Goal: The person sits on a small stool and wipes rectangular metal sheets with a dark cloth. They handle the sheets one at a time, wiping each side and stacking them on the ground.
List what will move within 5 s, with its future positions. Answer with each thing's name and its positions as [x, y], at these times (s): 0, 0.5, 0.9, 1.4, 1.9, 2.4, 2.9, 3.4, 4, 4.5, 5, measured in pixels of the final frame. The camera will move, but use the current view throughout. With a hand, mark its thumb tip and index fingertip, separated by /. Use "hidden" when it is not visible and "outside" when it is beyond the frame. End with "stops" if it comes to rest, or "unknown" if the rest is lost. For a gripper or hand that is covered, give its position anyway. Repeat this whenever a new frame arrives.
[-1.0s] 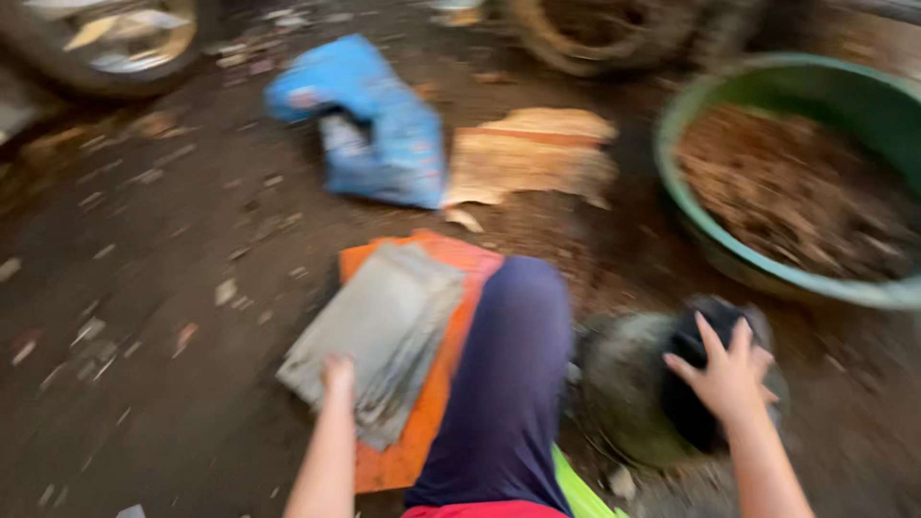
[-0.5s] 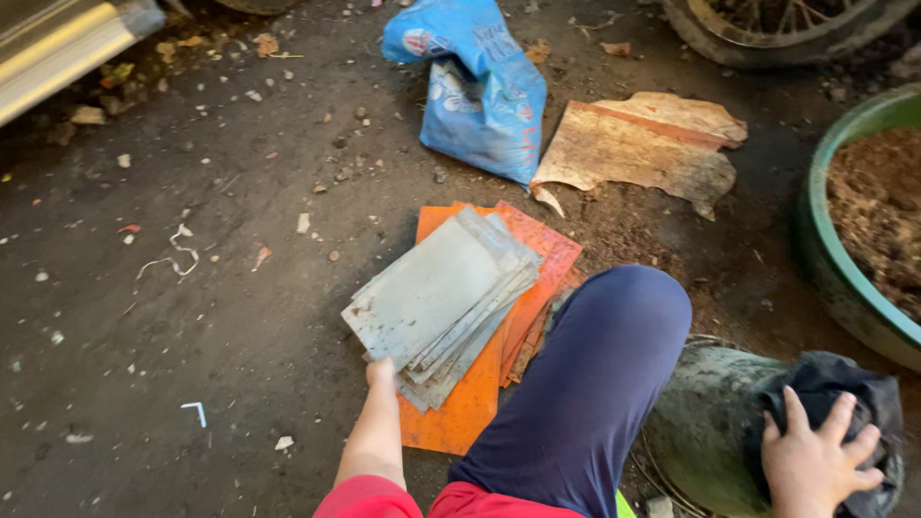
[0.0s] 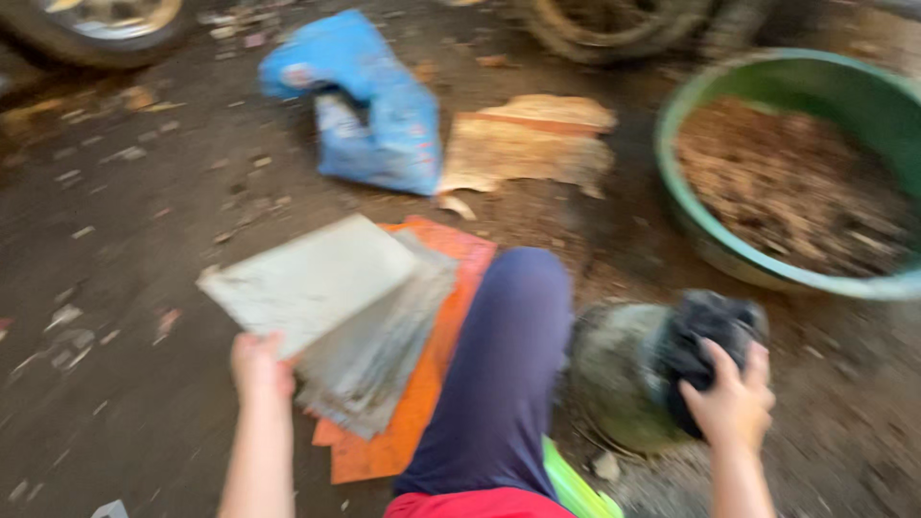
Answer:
gray rectangular metal sheet: [311, 283] [574, 151] [688, 353] [691, 361] [692, 365] [685, 366] [683, 384] [688, 350] [703, 350] [684, 348] [686, 354]
dark cloth: [711, 353] [906, 443] [903, 431] [659, 315] [891, 459] [679, 343] [901, 488] [767, 437] [798, 471] [695, 322] [850, 412]
left hand: [281, 321]/[263, 330] [470, 210]/[455, 196] [608, 324]/[613, 322] [593, 305]/[590, 305] [603, 305]/[595, 308] [600, 302]/[586, 307] [602, 273]/[573, 261] [674, 295]/[638, 266] [630, 364]/[627, 353] [598, 316]/[585, 303] [600, 312]/[589, 296]
right hand: [686, 385]/[710, 344] [915, 439]/outside [898, 441]/outside [618, 339]/[622, 309] [895, 443]/[914, 415] [634, 374]/[628, 350] outside [758, 441]/[748, 409] [814, 460]/[810, 420] [661, 363]/[656, 334] [825, 432]/[814, 401]

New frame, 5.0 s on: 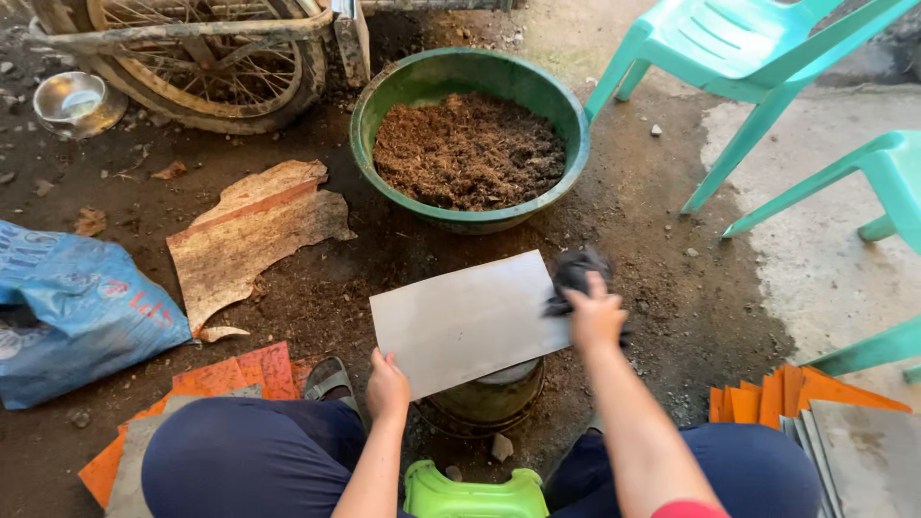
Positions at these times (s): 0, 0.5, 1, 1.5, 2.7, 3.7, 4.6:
gray rectangular metal sheet: [471, 324] [474, 335] [479, 338] [476, 340] [464, 257] [536, 220] [501, 244]
dark cloth: [580, 285] [447, 305] [583, 281] [505, 287] [482, 214] [686, 172] [628, 200]
left hand: [389, 342]/[374, 334] [378, 325]/[378, 340] [386, 334]/[377, 340] [378, 323]/[377, 324] [388, 236]/[385, 226] [426, 264]/[427, 260] [457, 207]/[450, 184]
right hand: [578, 308]/[561, 292] [446, 324]/[428, 317] [575, 285]/[563, 267] [497, 329]/[479, 308] [505, 239]/[482, 200] [695, 155]/[688, 122] [627, 179]/[612, 159]

